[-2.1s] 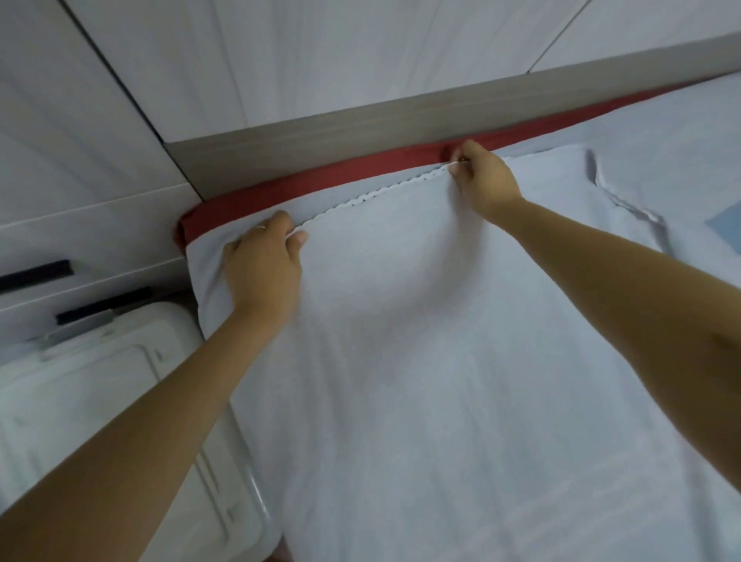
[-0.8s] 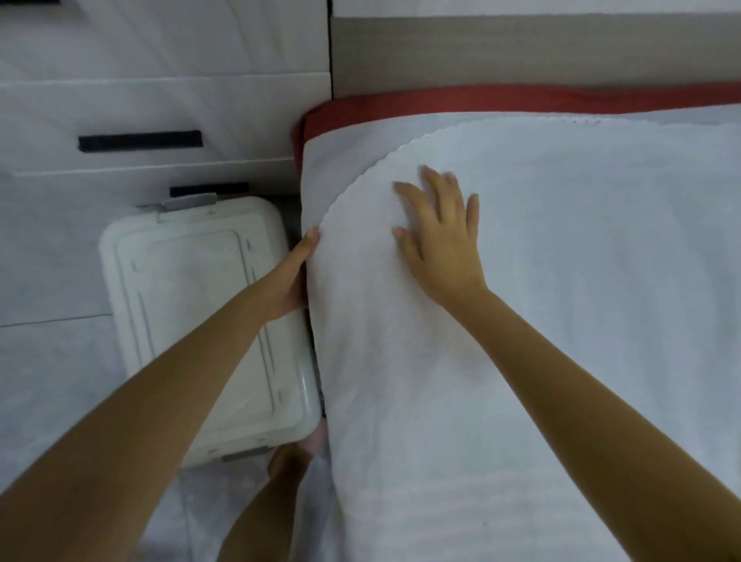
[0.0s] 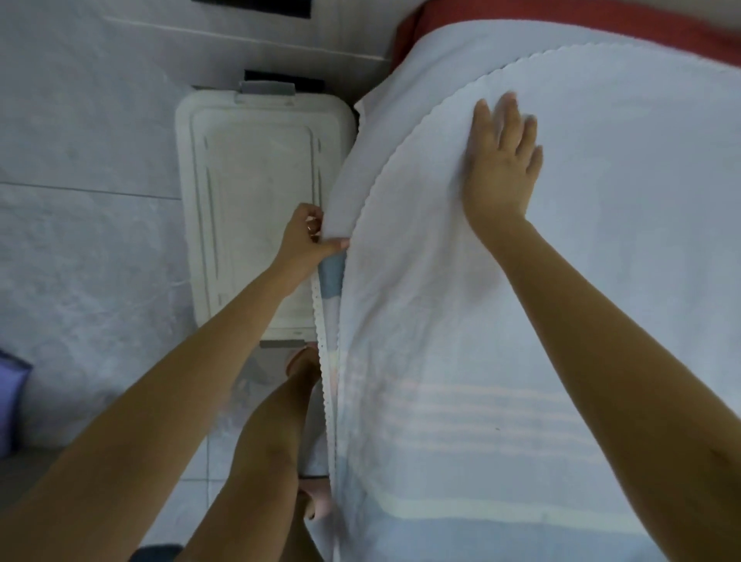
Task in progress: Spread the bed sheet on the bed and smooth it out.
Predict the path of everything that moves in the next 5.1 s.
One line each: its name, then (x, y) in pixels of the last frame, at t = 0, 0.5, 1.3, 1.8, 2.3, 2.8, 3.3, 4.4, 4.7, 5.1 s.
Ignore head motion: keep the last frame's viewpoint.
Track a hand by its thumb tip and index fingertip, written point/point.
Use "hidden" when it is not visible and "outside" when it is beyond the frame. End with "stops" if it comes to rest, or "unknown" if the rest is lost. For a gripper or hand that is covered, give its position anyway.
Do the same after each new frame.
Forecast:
pale blue striped bed sheet: (521, 324) (498, 332) (503, 324) (484, 326) (479, 313) (476, 317) (497, 342) (529, 362) (573, 358) (585, 339)
left hand: (350, 243)/(330, 218) (331, 237)/(345, 227) (358, 242)/(349, 253) (342, 241)/(339, 243) (338, 233)/(333, 219) (336, 232)/(333, 226) (360, 304)/(362, 295) (332, 300)/(330, 293) (386, 241)/(379, 212) (478, 108)/(471, 44)
right hand: (481, 159)/(487, 99) (377, 195)/(373, 172) (416, 102)/(415, 108) (384, 98)/(389, 101) (378, 97)/(385, 97) (377, 103)/(384, 93) (361, 257)/(344, 256) (493, 229)/(517, 190) (467, 274)/(467, 219) (695, 129)/(719, 86)

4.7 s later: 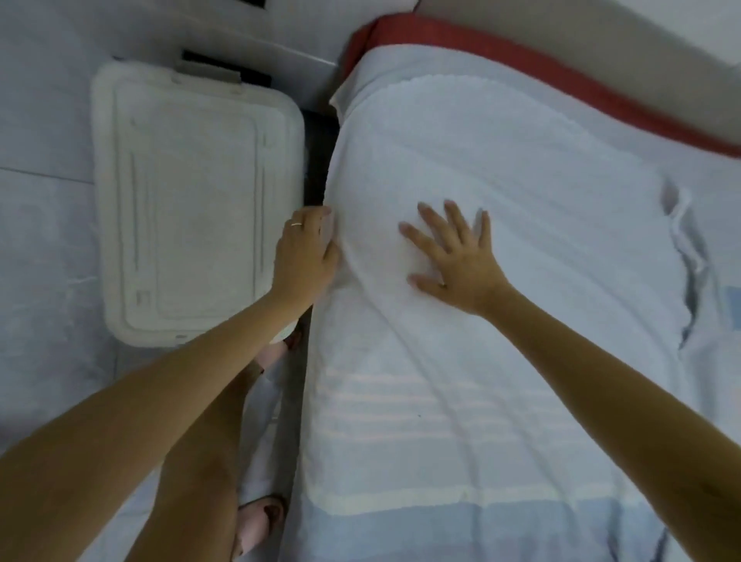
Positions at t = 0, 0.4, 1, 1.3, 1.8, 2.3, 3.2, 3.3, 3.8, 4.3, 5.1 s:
pale blue striped bed sheet: (498, 348) (507, 332) (504, 342) (509, 331) (506, 303) (497, 282) (546, 343) (532, 372) (507, 472) (536, 486) (638, 437)
left hand: (334, 237)/(328, 209) (424, 120)/(420, 62) (416, 106)/(425, 85) (437, 89)/(426, 79) (440, 83)/(429, 79) (442, 62)/(424, 57) (463, 196)/(486, 154) (458, 285)/(480, 250) (457, 449)/(484, 422) (586, 431)/(628, 400) (670, 415)/(712, 360)
right hand: (409, 272)/(411, 221) (587, 162)/(603, 130) (574, 176)/(595, 166) (632, 148)/(627, 147) (621, 135)/(615, 124) (584, 101)/(610, 110) (471, 272)/(497, 237) (421, 383)/(432, 347) (531, 494)/(557, 479) (571, 505)/(596, 505) (643, 443)/(682, 441)

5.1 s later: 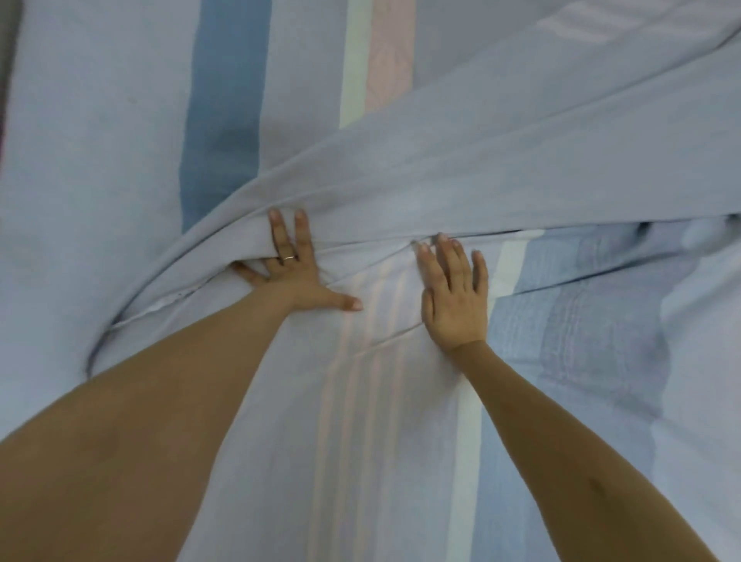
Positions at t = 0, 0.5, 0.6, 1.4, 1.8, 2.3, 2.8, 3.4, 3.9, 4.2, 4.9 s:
pale blue striped bed sheet: (405, 348) (433, 330) (431, 330) (420, 352) (394, 338) (345, 283) (280, 263) (206, 285) (184, 267) (167, 257) (185, 263)
left hand: (371, 305)/(297, 209) (373, 297)/(298, 201) (372, 296)/(298, 199) (266, 221)/(251, 195) (205, 189)/(210, 159) (180, 163)/(158, 160) (109, 228)/(69, 185) outside outside/(13, 269) outside/(9, 265) (8, 263)/outside
right hand: (436, 284)/(429, 240) (433, 283)/(431, 236) (432, 282)/(430, 238) (430, 268)/(447, 220) (445, 153)/(454, 134) (326, 59)/(346, 9) (192, 147)/(153, 96) (67, 94)/(79, 86) (27, 119)/(19, 73) outside/(18, 71) (24, 126)/(12, 79)

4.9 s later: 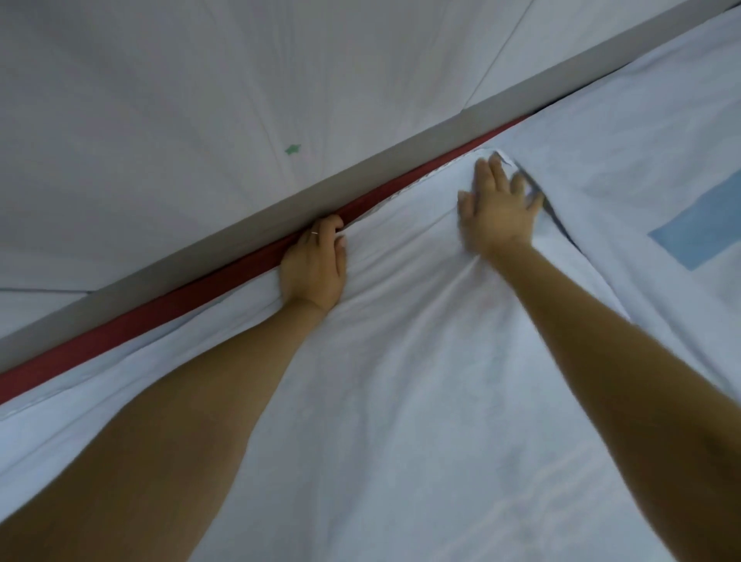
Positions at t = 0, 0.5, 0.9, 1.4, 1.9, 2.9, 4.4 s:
pale blue striped bed sheet: (440, 382) (434, 463) (448, 451) (482, 536) outside outside outside
left hand: (337, 237)/(334, 225) (355, 332)/(350, 288) outside/(479, 545) (410, 527)/(427, 464) outside outside outside
right hand: (459, 189)/(485, 154) (526, 392)/(572, 364) (559, 502)/(583, 462) (480, 509)/(487, 459) outside outside outside

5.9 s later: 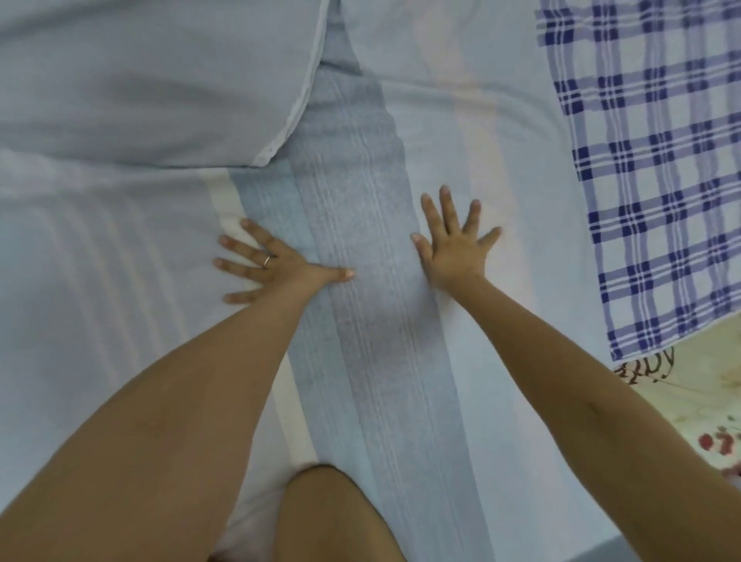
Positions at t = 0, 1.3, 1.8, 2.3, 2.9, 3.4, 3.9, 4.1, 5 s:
pale blue striped bed sheet: (336, 255) outside outside outside outside outside outside outside (61, 416)
left hand: (363, 268)/(244, 222) outside outside outside outside outside outside outside (64, 510)/(52, 509)
right hand: (421, 228)/(435, 194) outside outside outside outside outside outside outside (85, 338)/(131, 312)

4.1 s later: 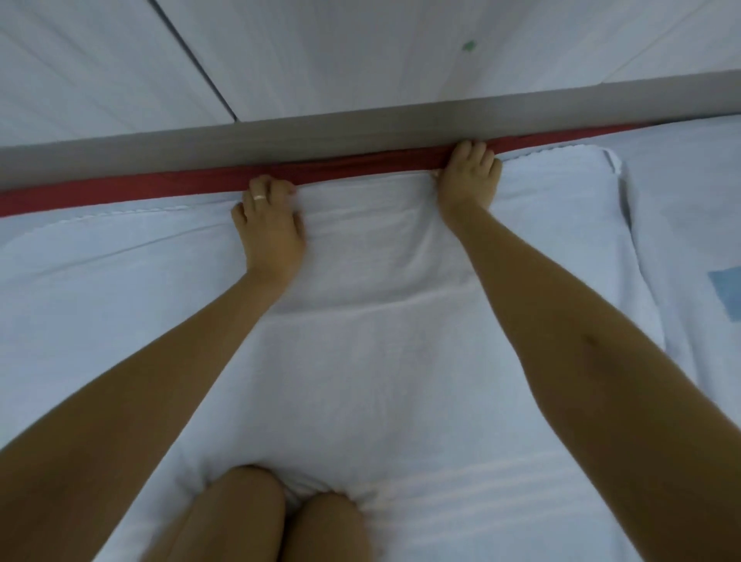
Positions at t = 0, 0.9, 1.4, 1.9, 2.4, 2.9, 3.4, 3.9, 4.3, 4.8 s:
pale blue striped bed sheet: (394, 359) (441, 418) (436, 438) (450, 538) outside outside outside outside outside outside
left hand: (291, 216)/(289, 191) (368, 423)/(372, 416) (387, 426)/(393, 430) outside outside outside outside outside outside outside
right hand: (450, 164)/(465, 149) (503, 448)/(510, 469) (477, 439)/(503, 465) outside outside outside outside outside outside outside

